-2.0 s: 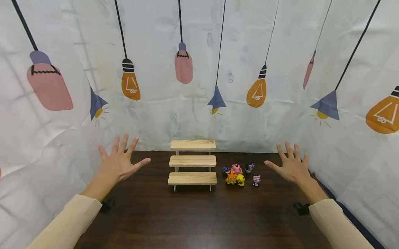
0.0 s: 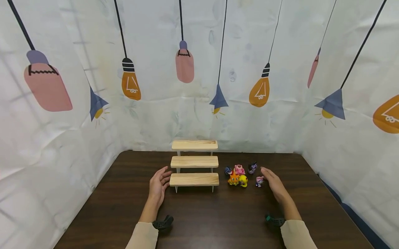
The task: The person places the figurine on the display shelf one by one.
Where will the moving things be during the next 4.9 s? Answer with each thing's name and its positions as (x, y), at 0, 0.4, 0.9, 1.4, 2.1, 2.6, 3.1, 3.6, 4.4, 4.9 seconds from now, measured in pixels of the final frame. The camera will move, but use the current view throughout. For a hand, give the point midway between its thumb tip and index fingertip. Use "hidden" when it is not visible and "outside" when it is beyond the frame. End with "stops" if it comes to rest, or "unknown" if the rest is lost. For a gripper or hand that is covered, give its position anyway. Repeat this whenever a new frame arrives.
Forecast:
small pink and purple figurine: (259, 181) (259, 181) (259, 181) (259, 181) (258, 180) (257, 175) (252, 172) (240, 172) (216, 176) (205, 170)
left hand: (158, 169) (160, 171) (163, 173) (164, 174) (166, 177) stops
right hand: (258, 170) (257, 174) (256, 176) (254, 179) (253, 179) (252, 174) (246, 172) (235, 171) (209, 177) (197, 170)

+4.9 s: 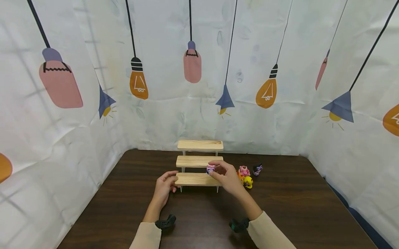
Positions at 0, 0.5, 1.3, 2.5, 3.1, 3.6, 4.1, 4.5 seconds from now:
small pink and purple figurine: (211, 169) (198, 160) (189, 157) stops
right hand: (203, 169) (189, 160) (180, 156) (178, 155) (178, 155) (184, 156) (207, 168) (229, 170)

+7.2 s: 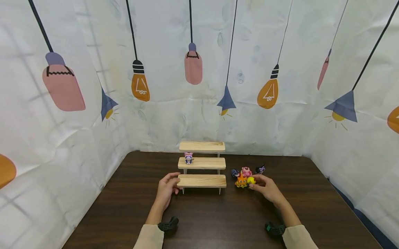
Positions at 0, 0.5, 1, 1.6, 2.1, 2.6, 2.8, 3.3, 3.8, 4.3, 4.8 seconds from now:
yellow figurine: (251, 182) (251, 182) (252, 180) (252, 177) (251, 175) (250, 172) (246, 170) (234, 165) (221, 160) (212, 159) (207, 158)
right hand: (246, 183) (246, 183) (247, 180) (246, 177) (246, 175) (244, 172) (241, 171) (228, 164) (214, 159) (204, 158) (199, 157)

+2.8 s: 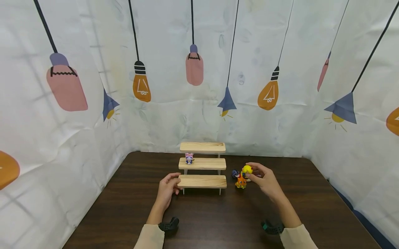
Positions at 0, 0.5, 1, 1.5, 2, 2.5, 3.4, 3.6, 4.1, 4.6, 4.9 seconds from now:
yellow figurine: (247, 171) (235, 165) (221, 161) (213, 159) (207, 159) stops
right hand: (241, 171) (228, 164) (215, 160) (205, 158) (200, 157) (197, 157) (197, 157) (197, 157) (197, 157) (209, 160) (226, 164)

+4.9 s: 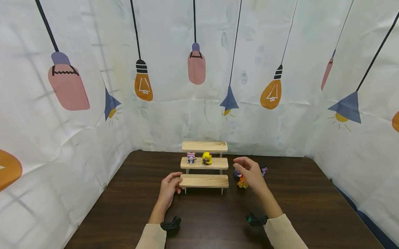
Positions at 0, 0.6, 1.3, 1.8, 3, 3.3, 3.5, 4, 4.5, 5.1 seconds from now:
orange spiky-haired figurine: (243, 183) (243, 183) (244, 180) (244, 180) (244, 180) (245, 179) (244, 179) (245, 176) (245, 174) (238, 172)
right hand: (229, 164) (243, 175) (240, 181) (240, 182) (239, 181) (239, 179) (238, 178) (239, 176) (238, 174) (233, 171)

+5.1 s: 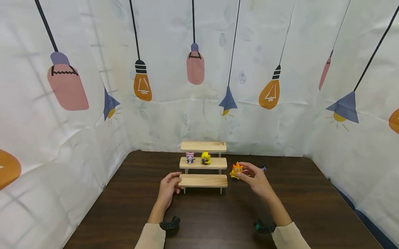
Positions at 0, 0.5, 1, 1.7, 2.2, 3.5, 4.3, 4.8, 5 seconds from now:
orange spiky-haired figurine: (236, 170) (227, 164) (222, 159) stops
right hand: (232, 170) (222, 164) (217, 158) (215, 157) (214, 157) (218, 158) (256, 168) (260, 170) (259, 170)

